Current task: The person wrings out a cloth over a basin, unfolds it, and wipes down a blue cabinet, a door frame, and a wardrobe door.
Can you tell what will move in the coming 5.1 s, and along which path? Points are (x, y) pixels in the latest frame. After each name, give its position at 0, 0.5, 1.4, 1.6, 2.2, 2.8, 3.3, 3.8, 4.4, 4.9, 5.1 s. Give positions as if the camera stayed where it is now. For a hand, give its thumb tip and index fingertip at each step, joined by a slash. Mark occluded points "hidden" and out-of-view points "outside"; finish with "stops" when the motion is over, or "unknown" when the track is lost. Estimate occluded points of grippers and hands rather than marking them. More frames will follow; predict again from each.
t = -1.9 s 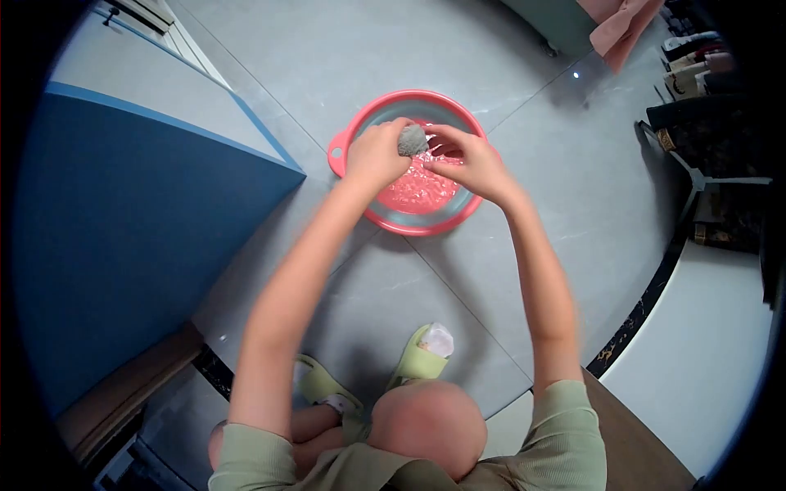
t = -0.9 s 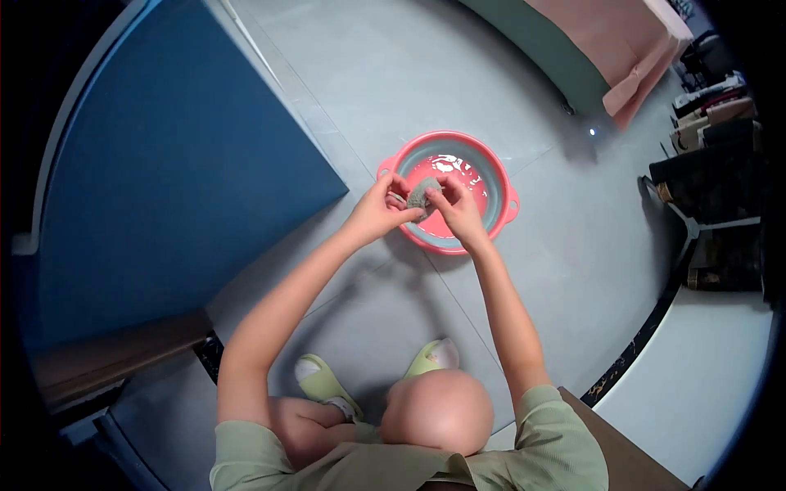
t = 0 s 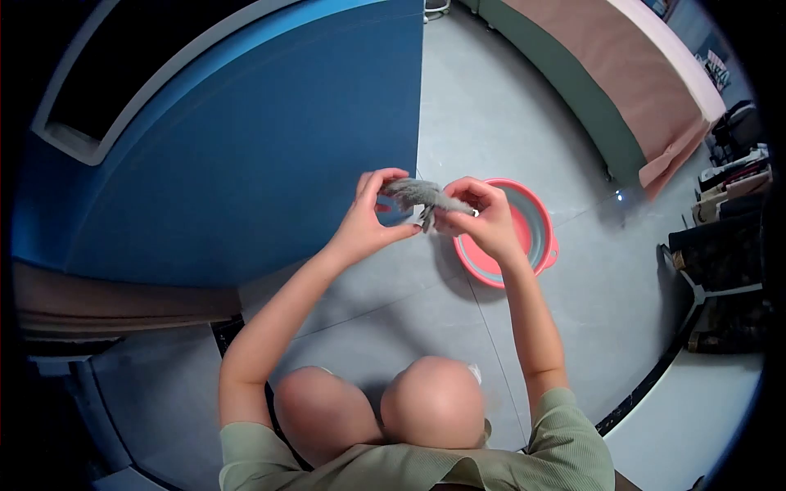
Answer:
gray and pink cleaning cloth: (426, 199) (382, 233) (306, 104) (314, 66) (344, 139) (323, 118) (191, 96) (239, 197) (234, 222) (134, 223) (194, 242)
left hand: (416, 216)/(408, 183) (351, 223)/(353, 214) (232, 98)/(232, 86) (299, 90)/(277, 66) (338, 167)/(329, 138) (317, 151)/(305, 121) (207, 127)/(164, 92) (251, 217)/(222, 197) (245, 239)/(224, 224) (146, 239)/(118, 232) (208, 255)/(182, 248)
right hand: (442, 210)/(442, 204) (397, 230)/(391, 216) (396, 52)/(391, 20) (364, 42)/(414, 6) (334, 141)/(346, 104) (310, 129)/(324, 79) (202, 114)/(182, 58) (246, 215)/(217, 194) (239, 238)/(210, 230) (148, 240)/(116, 235) (199, 258)/(170, 258)

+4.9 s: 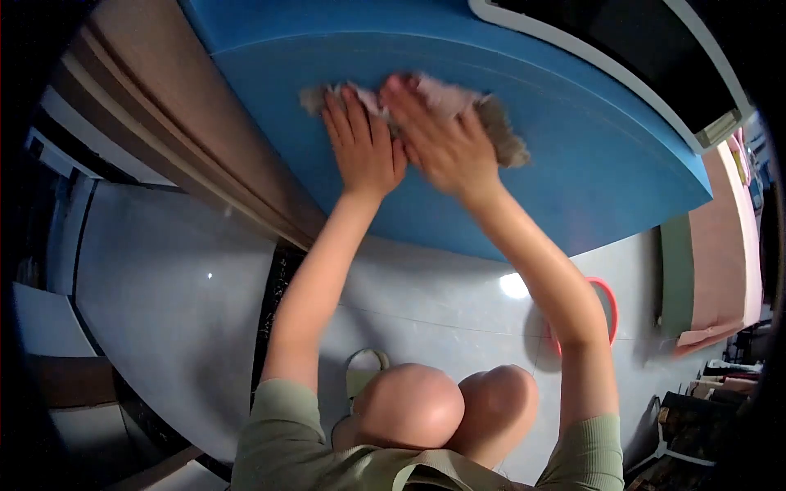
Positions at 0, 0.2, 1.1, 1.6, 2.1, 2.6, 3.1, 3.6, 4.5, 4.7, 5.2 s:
gray and pink cleaning cloth: (415, 108) (399, 172) (367, 186) (440, 106) (455, 191) (484, 210) (584, 154) (533, 225) (620, 211) (665, 200) (576, 247)
left hand: (402, 134)/(373, 93) (390, 191)/(366, 164) (366, 199)/(337, 182) (434, 137)/(392, 92) (440, 203)/(425, 176) (467, 225)/(467, 198) (574, 173)/(577, 127) (515, 236)/(527, 213) (600, 228)/(624, 204) (643, 206)/(667, 179) (552, 253)/(571, 242)
right hand: (410, 140)/(389, 97) (399, 192)/(371, 169) (362, 210)/(341, 185) (427, 140)/(409, 97) (436, 224)/(443, 186) (471, 234)/(484, 205) (555, 193)/(592, 139) (515, 246)/(535, 217) (593, 227)/(623, 199) (655, 214)/(684, 192) (557, 254)/(589, 244)

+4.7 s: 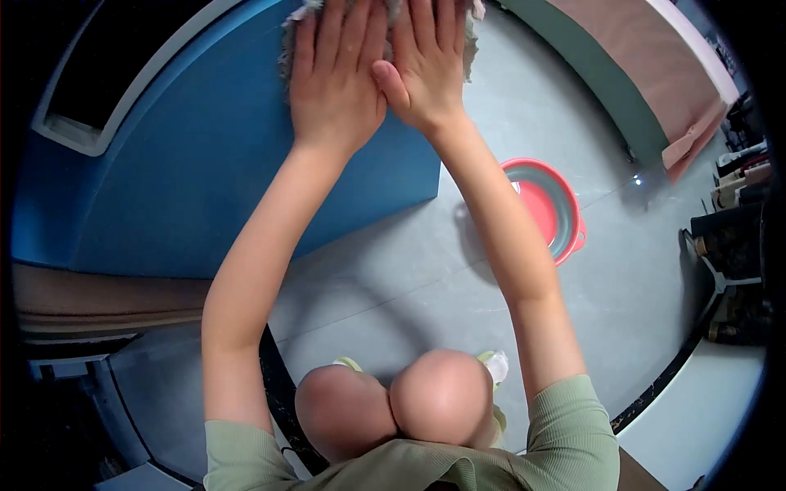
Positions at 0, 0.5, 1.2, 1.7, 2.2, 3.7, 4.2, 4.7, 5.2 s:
gray and pink cleaning cloth: (386, 25) (421, 155) (430, 172) (376, 174) (369, 200) (283, 225) (266, 254) (357, 209) (374, 138)
left hand: (384, 61)/(368, 2) (403, 180)/(416, 153) (414, 192)/(439, 176) (368, 196)/(373, 182) (353, 219)/(363, 201) (311, 221)/(285, 225) (305, 246)/(284, 245) (371, 210)/(346, 220) (407, 164)/(349, 164)
right hand: (363, 60)/outside (395, 182)/(435, 140) (442, 174)/(441, 174) (395, 166)/(389, 162) (368, 212)/(376, 180) (283, 220)/(264, 232) (235, 271)/(240, 273) (327, 221)/(329, 217) (374, 159)/(340, 148)

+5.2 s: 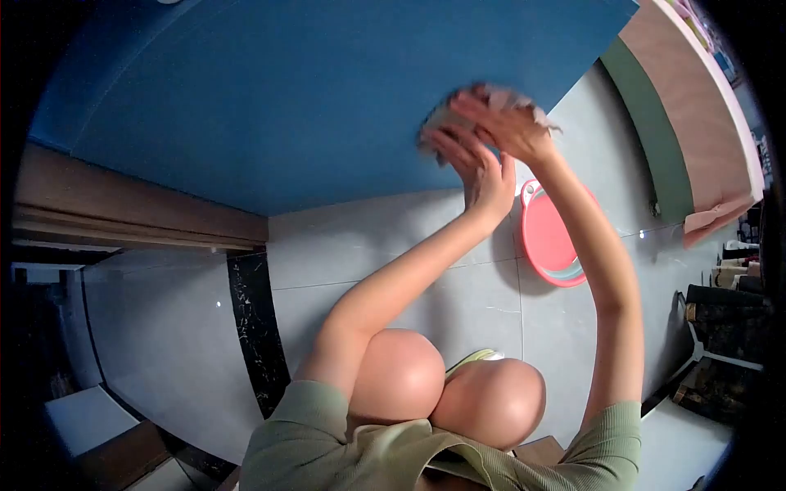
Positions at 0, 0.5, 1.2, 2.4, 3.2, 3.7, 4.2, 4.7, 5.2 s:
gray and pink cleaning cloth: (481, 110) (385, 158) (290, 178) (427, 151) (430, 58) (568, 3) hidden hidden hidden
left hand: (501, 146)/(444, 125) (387, 169)/(359, 162) (277, 194)/(293, 181) (412, 170)/(383, 158) (431, 89)/(411, 43) (545, 20)/outside unknown
right hand: (472, 130)/(448, 107) (375, 183)/(354, 165) (277, 213)/(256, 206) (425, 163)/(399, 149) (424, 83)/(439, 40) (556, 10)/outside unknown

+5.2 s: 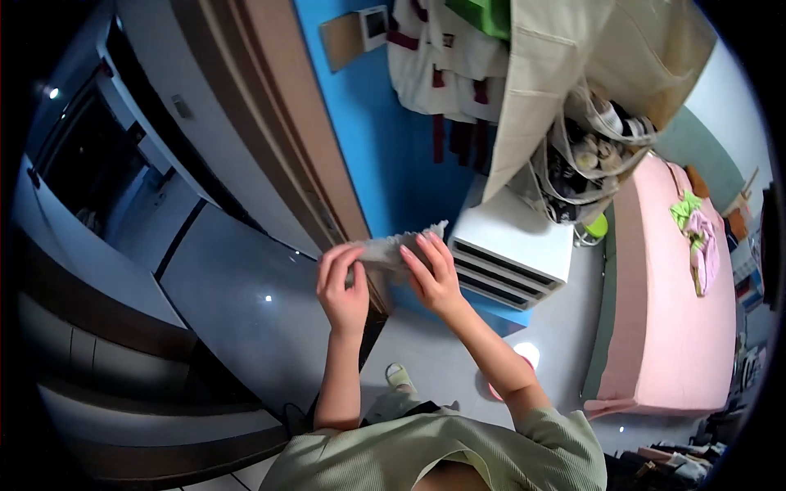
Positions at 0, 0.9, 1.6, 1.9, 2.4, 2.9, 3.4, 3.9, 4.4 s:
gray and pink cleaning cloth: (388, 252) (294, 138) (271, 91) (247, 20) (262, 63) outside (239, 10) outside outside
left hand: (355, 260)/(359, 250) (293, 151)/(269, 127) (267, 97)/(241, 70) (244, 28)/(215, 9) (262, 73)/(230, 54) unknown
right hand: (413, 267)/(402, 249) (300, 153)/(299, 117) (282, 118)/(282, 73) (257, 48)/(258, 8) (271, 83)/(269, 44) unknown

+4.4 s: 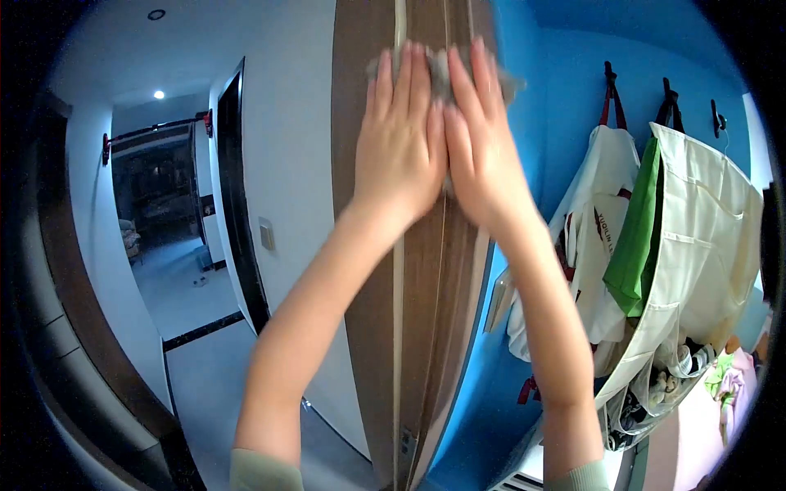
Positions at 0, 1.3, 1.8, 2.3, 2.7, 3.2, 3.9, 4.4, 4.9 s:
gray and pink cleaning cloth: (441, 81) (413, 224) (400, 174) (369, 170) (359, 139) (360, 221) (334, 100) (346, 174) (356, 202)
left hand: (441, 116)/(420, 60) (429, 257)/(391, 203) (409, 205)/(385, 150) (368, 179)/(343, 129) (358, 150)/(331, 105) (356, 234)/(337, 188) (318, 103)/(336, 80) (346, 188)/(361, 155) (359, 222)/(372, 189)
right hand: (448, 120)/(462, 61) (403, 281)/(415, 212) (369, 223)/(392, 149) (373, 215)/(375, 151) (369, 170)/(371, 111) (365, 252)/(372, 199) (317, 106)/(318, 62) (332, 203)/(322, 155) (330, 222)/(332, 177)

